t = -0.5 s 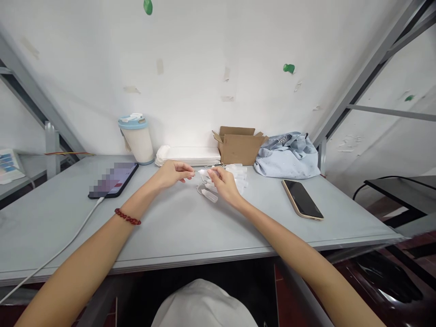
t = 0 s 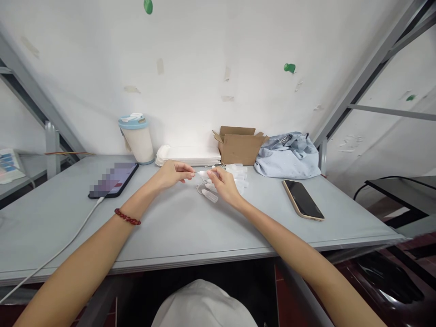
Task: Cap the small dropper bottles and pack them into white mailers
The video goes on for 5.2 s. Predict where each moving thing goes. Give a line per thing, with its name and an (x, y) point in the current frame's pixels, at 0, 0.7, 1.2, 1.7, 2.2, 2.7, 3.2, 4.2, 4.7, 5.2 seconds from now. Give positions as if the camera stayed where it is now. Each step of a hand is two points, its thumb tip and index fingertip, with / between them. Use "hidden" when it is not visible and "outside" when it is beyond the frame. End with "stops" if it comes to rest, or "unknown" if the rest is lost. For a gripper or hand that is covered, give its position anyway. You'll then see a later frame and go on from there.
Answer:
small clear dropper bottle with white cap: (205, 174) (204, 177) (204, 177) (204, 179) (205, 177) (205, 177) (205, 180) (207, 174) (206, 175) (194, 171)
left hand: (197, 175)/(195, 175) (196, 179)/(197, 180) (197, 178)/(197, 180) (197, 181)/(198, 183) (198, 180)/(199, 180) (199, 179)/(197, 182) (199, 183)/(197, 185) (201, 175)/(198, 181) (200, 173)/(198, 178) unknown
right hand: (209, 171)/(207, 176) (207, 174)/(207, 178) (207, 174)/(206, 178) (206, 176)/(206, 178) (208, 174)/(207, 177) (210, 173)/(208, 177) (209, 176)/(208, 179) (211, 169)/(213, 175) (211, 170)/(213, 179) (200, 194)/(202, 195)

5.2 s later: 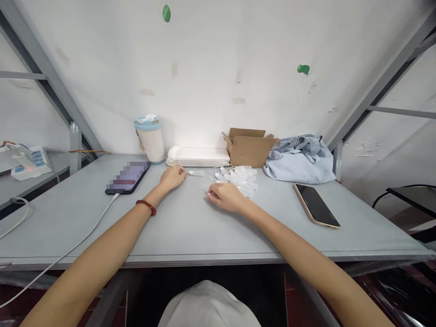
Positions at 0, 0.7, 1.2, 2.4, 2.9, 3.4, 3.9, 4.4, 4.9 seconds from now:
small clear dropper bottle with white cap: (204, 171) (192, 168) stops

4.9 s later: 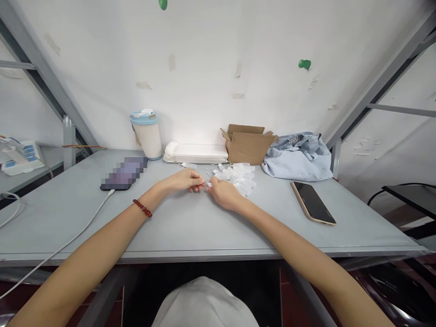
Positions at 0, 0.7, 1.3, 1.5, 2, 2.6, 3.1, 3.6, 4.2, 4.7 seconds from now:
small clear dropper bottle with white cap: (210, 184) (208, 189) (211, 173) (210, 174) (209, 175) (208, 177) (207, 177) (209, 175) (208, 176) (190, 169)
left hand: (207, 182)/(202, 190) (208, 188)/(202, 195) (199, 170)/(198, 177) (200, 171)/(196, 179) (203, 176)/(197, 182) (200, 175)/(197, 182) (203, 176)/(198, 184) (202, 175)/(194, 182) (202, 175)/(198, 183) (184, 171)/(177, 177)
right hand: (208, 188)/(211, 187) (206, 193)/(209, 191) (215, 176)/(213, 173) (214, 177)/(212, 173) (214, 179)/(210, 176) (213, 181)/(209, 178) (213, 181)/(210, 178) (214, 178)/(210, 176) (213, 180)/(211, 176) (213, 193)/(215, 188)

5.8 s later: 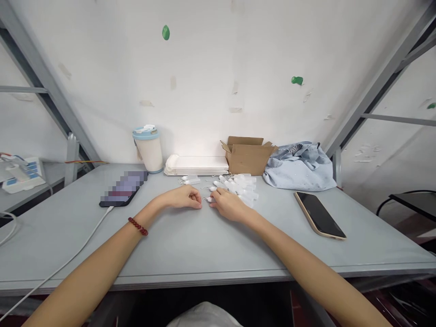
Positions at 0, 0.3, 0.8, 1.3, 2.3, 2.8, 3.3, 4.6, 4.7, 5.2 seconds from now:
small clear dropper bottle with white cap: (211, 200) (211, 200) (209, 199) (209, 199) (211, 200) (210, 200) (213, 189) (211, 199) stops
left hand: (201, 206)/(199, 207) (201, 204)/(198, 206) (202, 201)/(198, 201) (203, 200)/(200, 201) (204, 200)/(201, 201) (204, 200)/(200, 195) (203, 192)/(205, 186) (208, 198)/(201, 204) (207, 198)/(201, 204) (202, 200)/(201, 201)
right hand: (211, 204)/(212, 200) (212, 203)/(212, 200) (213, 203)/(209, 201) (212, 203)/(209, 201) (214, 204)/(210, 202) (216, 204)/(211, 202) (215, 193)/(211, 188) (215, 202)/(208, 199) (213, 202)/(207, 199) (211, 201)/(207, 197)

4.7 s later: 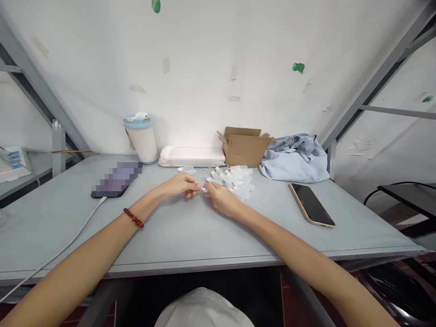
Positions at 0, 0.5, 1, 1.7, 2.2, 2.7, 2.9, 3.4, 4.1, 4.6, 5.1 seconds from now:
small clear dropper bottle with white cap: (205, 190) (204, 188) (203, 191) (204, 190) (194, 179) (189, 175) (188, 175) hidden hidden hidden hidden
small clear dropper bottle with white cap: hidden hidden hidden hidden (212, 182) (209, 183) (207, 180) (207, 176) (206, 175) (205, 179) (205, 180)
left hand: (203, 188)/(196, 195) (198, 190)/(197, 192) (200, 191)/(196, 195) (202, 192)/(198, 195) (184, 182)/(179, 185) (176, 177)/(174, 181) (178, 175)/(178, 173) (197, 178)/(196, 181) stops
right hand: (209, 193)/(203, 191) (207, 192)/(203, 188) (205, 195)/(202, 192) (206, 195)/(203, 192) (216, 185)/(215, 180) (214, 186)/(214, 185) (213, 181)/(211, 178) (214, 177)/(211, 173) (213, 177)/(210, 173) (209, 182)/(208, 178) (209, 184)/(208, 182)

